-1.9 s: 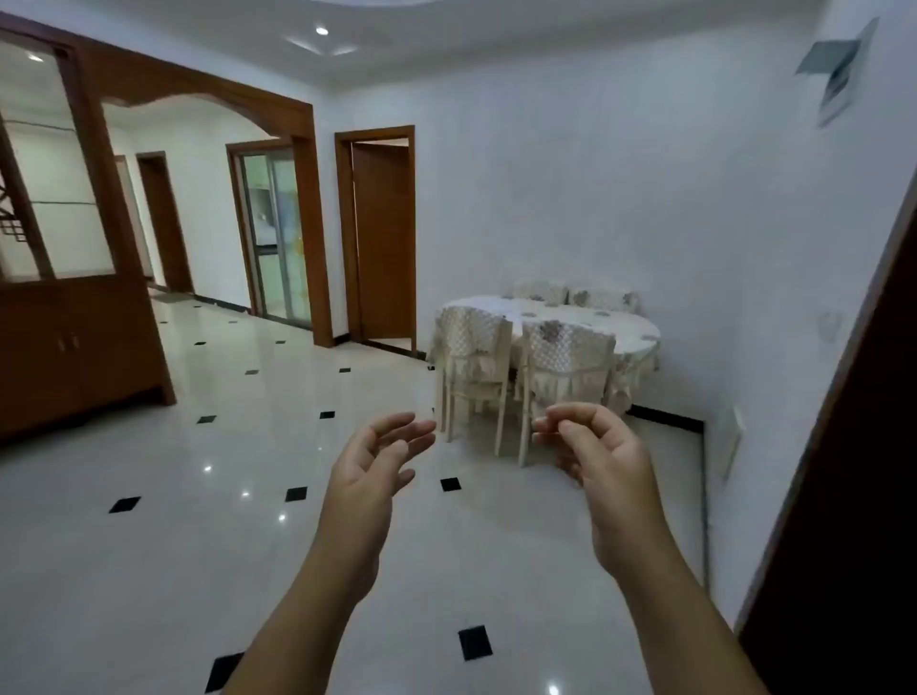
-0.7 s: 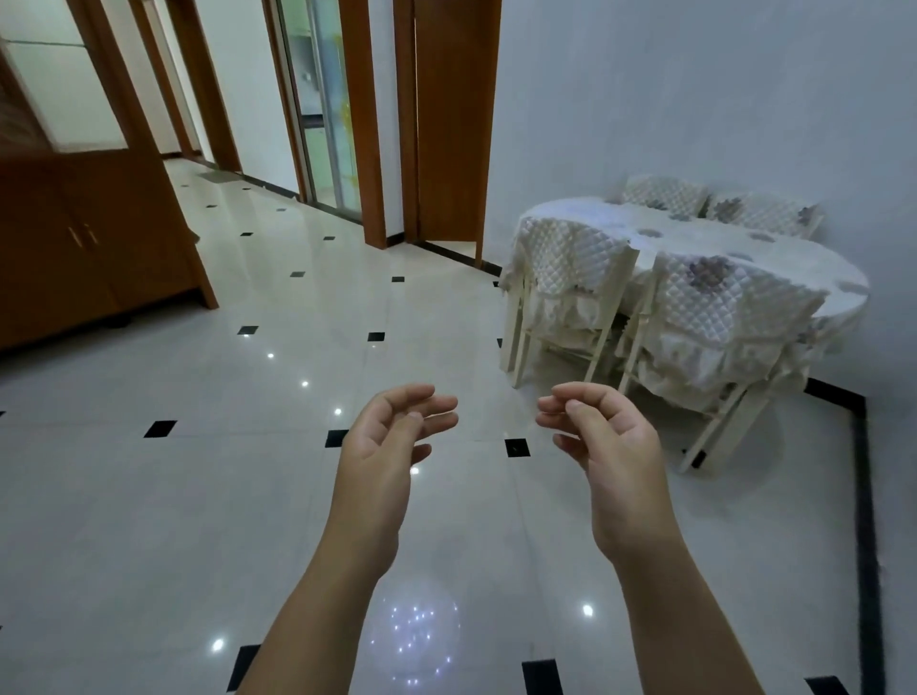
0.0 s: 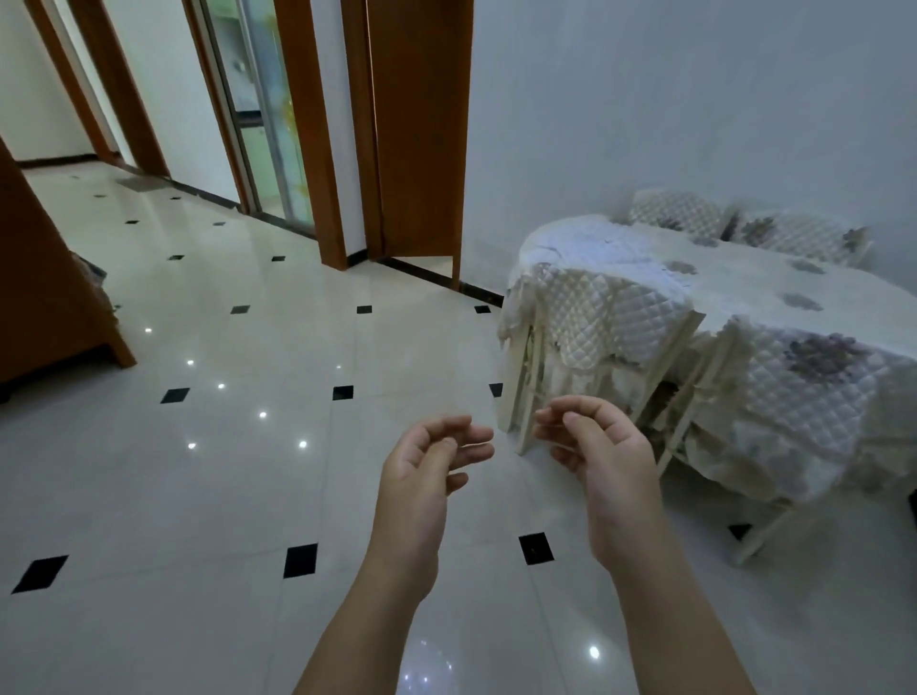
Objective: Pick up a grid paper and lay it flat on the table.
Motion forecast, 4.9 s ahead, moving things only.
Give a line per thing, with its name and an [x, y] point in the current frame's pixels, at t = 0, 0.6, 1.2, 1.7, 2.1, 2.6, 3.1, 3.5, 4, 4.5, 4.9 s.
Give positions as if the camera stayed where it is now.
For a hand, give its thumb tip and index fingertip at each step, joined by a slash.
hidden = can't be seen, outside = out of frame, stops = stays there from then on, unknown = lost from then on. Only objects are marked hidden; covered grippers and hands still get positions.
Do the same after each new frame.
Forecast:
left hand: [447, 443]/[475, 425] [438, 226]/[451, 215] [403, 174]/[411, 166] [459, 156]/[465, 152] [496, 154]/[501, 149] [535, 154]/[537, 149] [564, 191]/[566, 188] [569, 222]/[567, 219] [569, 235]/[568, 234] [568, 241]/[567, 235] [586, 216]/[584, 214]
right hand: [564, 420]/[547, 410] [488, 225]/[477, 216] [431, 161]/[423, 154] [484, 158]/[478, 150] [516, 151]/[511, 144] [546, 153]/[544, 147] [573, 186]/[573, 180] [583, 218]/[582, 213] [583, 230]/[583, 232] [584, 236]/[583, 237] [590, 219]/[592, 225]

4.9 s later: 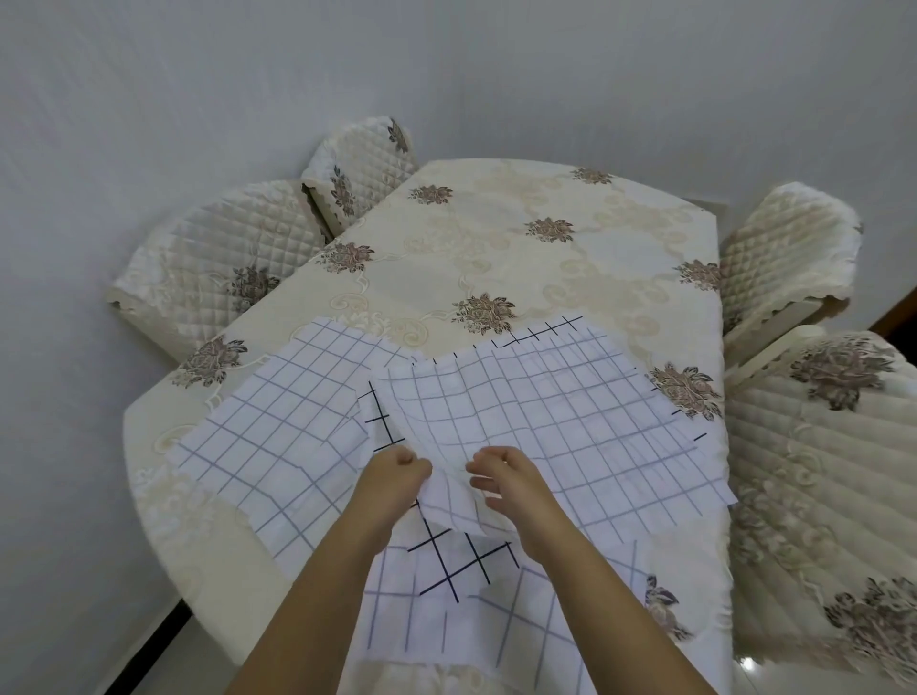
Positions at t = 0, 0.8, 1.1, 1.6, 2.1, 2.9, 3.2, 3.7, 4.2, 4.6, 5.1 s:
white paper with black grid lines: [542, 430] [468, 404] [470, 455] [454, 487] [449, 486] [444, 489] [447, 486] [465, 477] [477, 470] stops
left hand: [424, 462]/[419, 464] [470, 463]/[472, 469] [474, 462]/[488, 466] [373, 519]/[360, 507] [354, 525]/[354, 532] [354, 531]/[356, 535] [349, 520]/[350, 529] [363, 495]/[356, 510] [377, 484]/[368, 495] [369, 476]/[364, 493] [374, 485]/[366, 496]
right hand: [473, 453]/[472, 451] [447, 428]/[421, 444] [513, 476]/[506, 479] [534, 525]/[547, 533] [519, 524]/[532, 533] [495, 493]/[517, 500] [498, 493]/[512, 501] [517, 509]/[539, 518] [521, 511]/[537, 509] [528, 498]/[537, 508] [537, 505]/[540, 508]

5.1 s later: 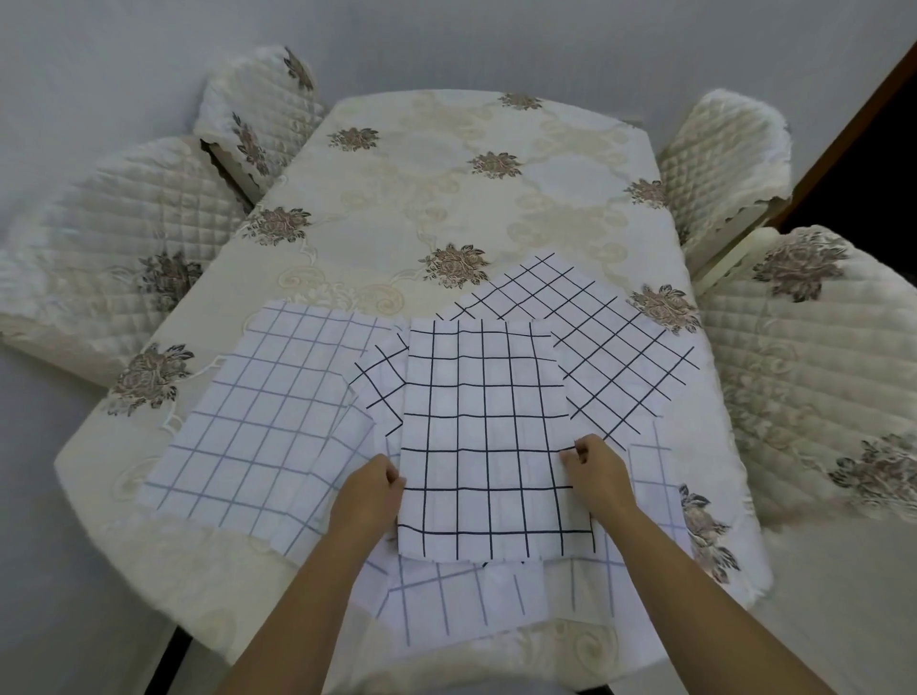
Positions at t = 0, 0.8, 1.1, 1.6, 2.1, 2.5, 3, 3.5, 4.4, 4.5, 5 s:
left hand: [398, 470]/[394, 483] [445, 471]/[431, 439] [424, 453]/[405, 434] [464, 380]/[453, 350] [428, 365]/[411, 353] [448, 351]/[439, 327] [438, 363]/[422, 346] [434, 412]/[426, 391] [419, 473]/[410, 456] [433, 475]/[427, 458] [421, 505]/[414, 482]
right hand: [568, 448]/[569, 450] [483, 452]/[491, 438] [536, 427]/[552, 392] [468, 381]/[469, 354] [516, 342]/[529, 323] [459, 352]/[464, 354] [500, 354]/[522, 335] [534, 398]/[541, 365] [537, 445]/[550, 416] [527, 447]/[541, 425] [521, 483]/[526, 439]

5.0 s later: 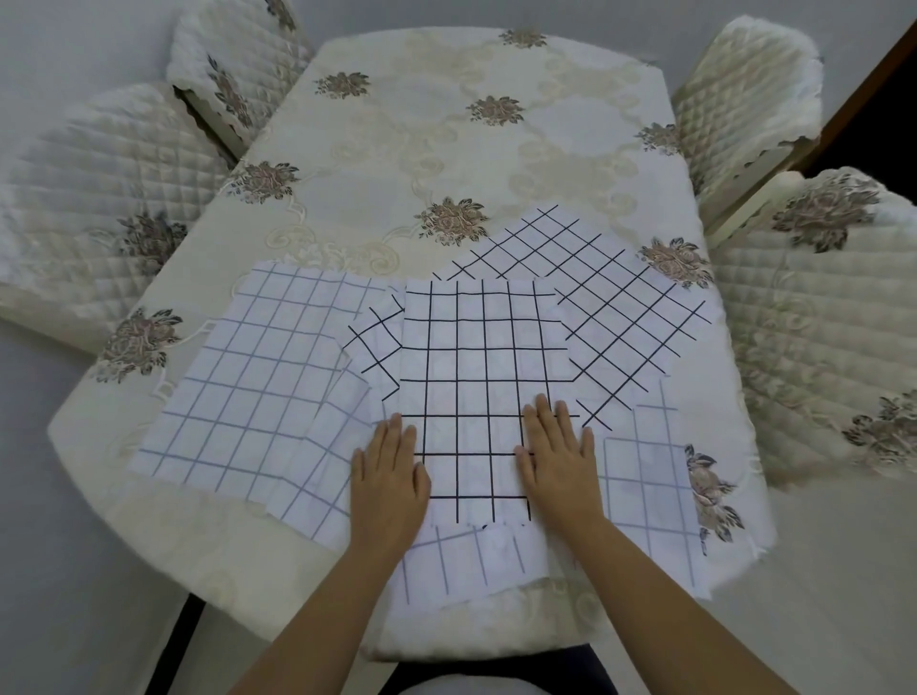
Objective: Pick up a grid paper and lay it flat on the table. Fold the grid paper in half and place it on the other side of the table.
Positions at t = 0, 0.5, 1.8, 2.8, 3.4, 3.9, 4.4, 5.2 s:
white paper with black grid lines: [483, 391] [482, 392] [602, 430] outside outside outside outside [635, 83]
left hand: [419, 468]/[413, 445] [409, 428]/[398, 415] [524, 429]/[521, 378] outside outside outside [793, 8]/outside [575, 89]/[565, 86]
right hand: [521, 444]/[527, 400] [521, 437]/[527, 400] [685, 426]/[677, 423] outside outside outside outside [677, 71]/[666, 81]

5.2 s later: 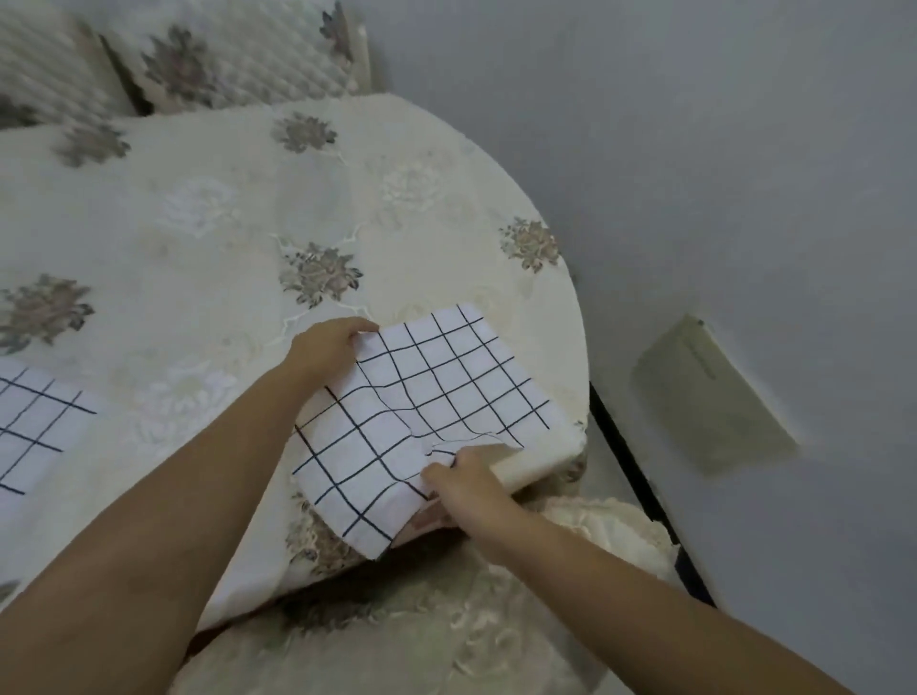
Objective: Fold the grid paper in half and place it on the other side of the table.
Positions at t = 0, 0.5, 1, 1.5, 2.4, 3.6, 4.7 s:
white paper with black grid lines: [418, 416] [391, 381] [390, 378] [388, 381] [387, 380] [340, 379] [338, 366]
left hand: [344, 338]/[373, 324] [279, 411]/[234, 388] [295, 430]/[264, 406] [291, 443]/[261, 412] [288, 442]/[256, 412] [258, 434]/[237, 408] [309, 442]/[331, 374]
right hand: [418, 470]/[429, 464] [421, 400]/[415, 402] [490, 349]/[502, 357] [480, 354]/[502, 354] [480, 351]/[489, 355] [442, 335]/[445, 342] [444, 323]/[459, 325]

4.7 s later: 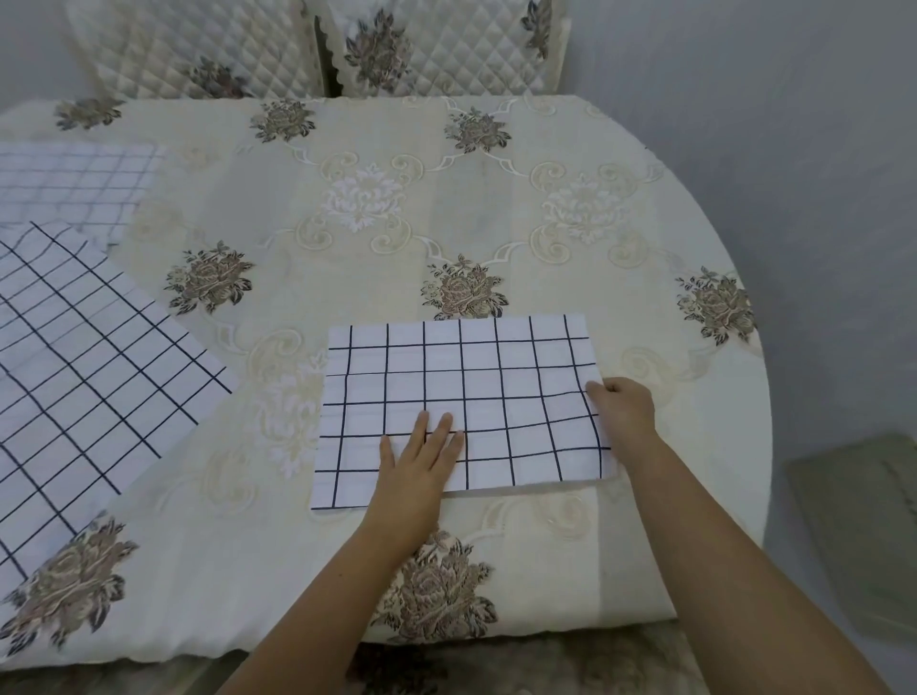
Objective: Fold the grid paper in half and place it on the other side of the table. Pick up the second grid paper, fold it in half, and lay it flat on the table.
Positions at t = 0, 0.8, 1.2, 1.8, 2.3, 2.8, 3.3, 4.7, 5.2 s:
white paper with black grid lines: [463, 407] [466, 408] [471, 414] [476, 415] [466, 411] [467, 405] [469, 396] [421, 377] [421, 377]
left hand: [415, 484]/[455, 415] [426, 395]/[427, 364] [458, 378]/[449, 322] [378, 350]/[356, 315] [406, 389]/[394, 348] [462, 448]/[456, 402] [353, 475]/[341, 432] outside outside
right hand: [591, 386]/[614, 397] [597, 388]/[617, 389] [447, 354]/[441, 319] [567, 343]/[586, 310] [524, 385]/[529, 353] [483, 423]/[484, 385] [581, 451]/[585, 409] outside outside

